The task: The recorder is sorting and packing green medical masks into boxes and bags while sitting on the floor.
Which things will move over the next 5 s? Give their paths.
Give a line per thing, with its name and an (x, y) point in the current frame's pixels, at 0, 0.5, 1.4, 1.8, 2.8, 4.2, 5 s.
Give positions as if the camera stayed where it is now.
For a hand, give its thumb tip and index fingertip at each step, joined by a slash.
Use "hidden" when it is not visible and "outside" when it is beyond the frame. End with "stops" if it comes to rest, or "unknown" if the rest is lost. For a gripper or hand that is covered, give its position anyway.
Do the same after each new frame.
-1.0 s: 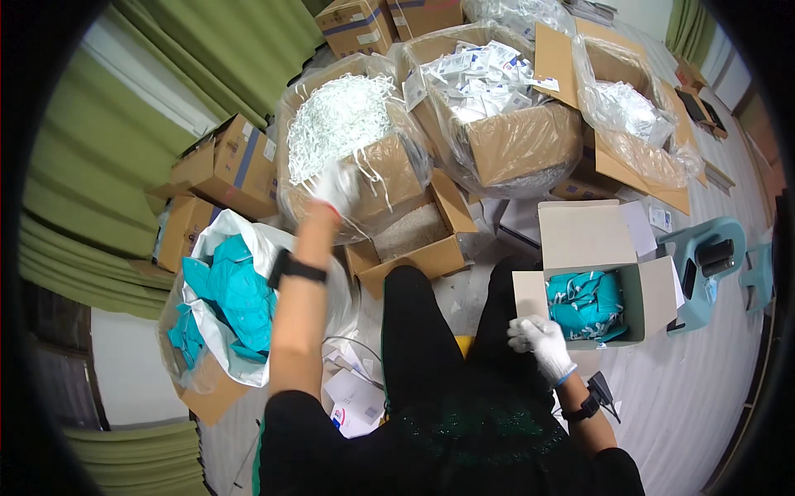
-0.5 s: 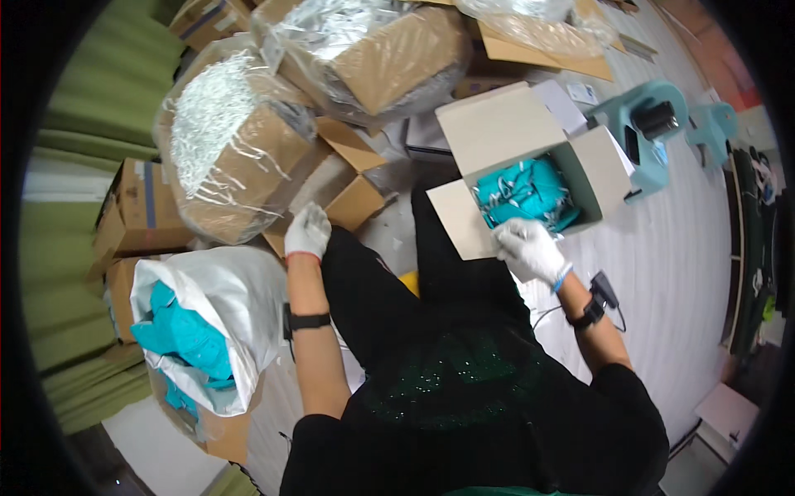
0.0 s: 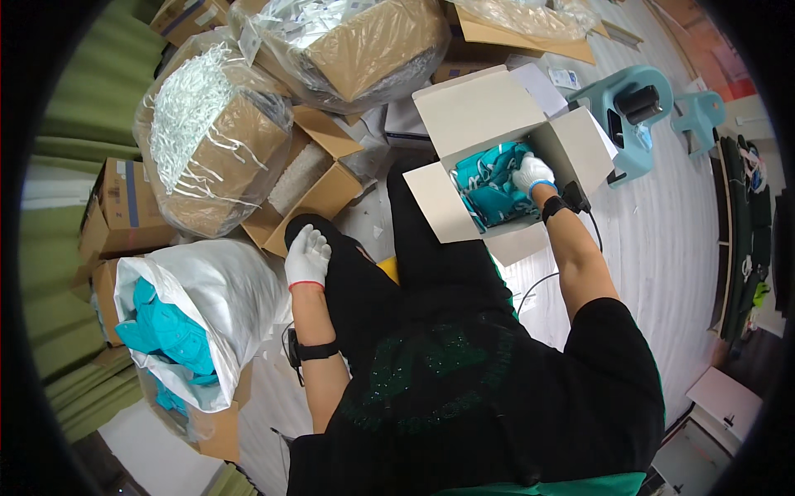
teal folded mask: hidden (518, 191) (336, 163) (362, 151) (353, 155) (316, 228) (311, 184)
teal folded mask: (509, 167) (543, 149) (477, 170) (418, 169) (374, 159) (324, 228) (318, 184)
bunch of white elastic straps: hidden hidden hidden (405, 208) (394, 222) (360, 294) (360, 208)
left hand: (300, 229)/(308, 224) (376, 198)/(379, 190) (324, 180)/(316, 176) (346, 168)/(340, 159) (342, 169)/(345, 151) (290, 227)/(317, 220) (268, 184)/(285, 176)
right hand: (515, 172)/(529, 159) (547, 162)/(545, 148) (502, 159)/(502, 149) (454, 143)/(454, 153) (400, 165)/(398, 128) (394, 67)/(384, 69) (341, 180)/(337, 174)

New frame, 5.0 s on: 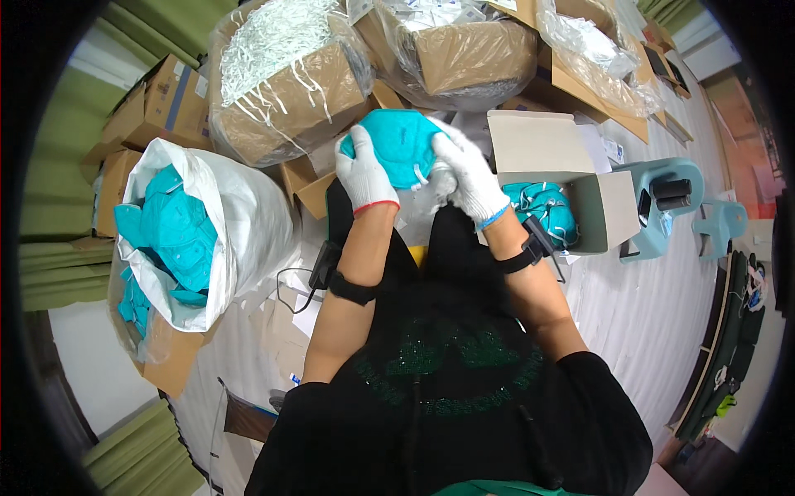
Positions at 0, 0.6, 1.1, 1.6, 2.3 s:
teal folded mask: (393, 145) (403, 136) (280, 213) (142, 220) hidden
teal folded mask: (399, 148) (407, 136) (285, 213) (145, 222) hidden
bunch of white elastic straps: (429, 184) (439, 115) (513, 149) (529, 163) (490, 140)
left hand: (354, 127)/(367, 130) (423, 135)/(418, 140) (255, 220)/(252, 210) (147, 235)/(128, 236) (472, 166)/(475, 143)
right hand: (425, 151)/(418, 146) (425, 120)/(431, 126) (524, 122)/(515, 129) (548, 130)/(531, 131) (521, 87)/(504, 96)

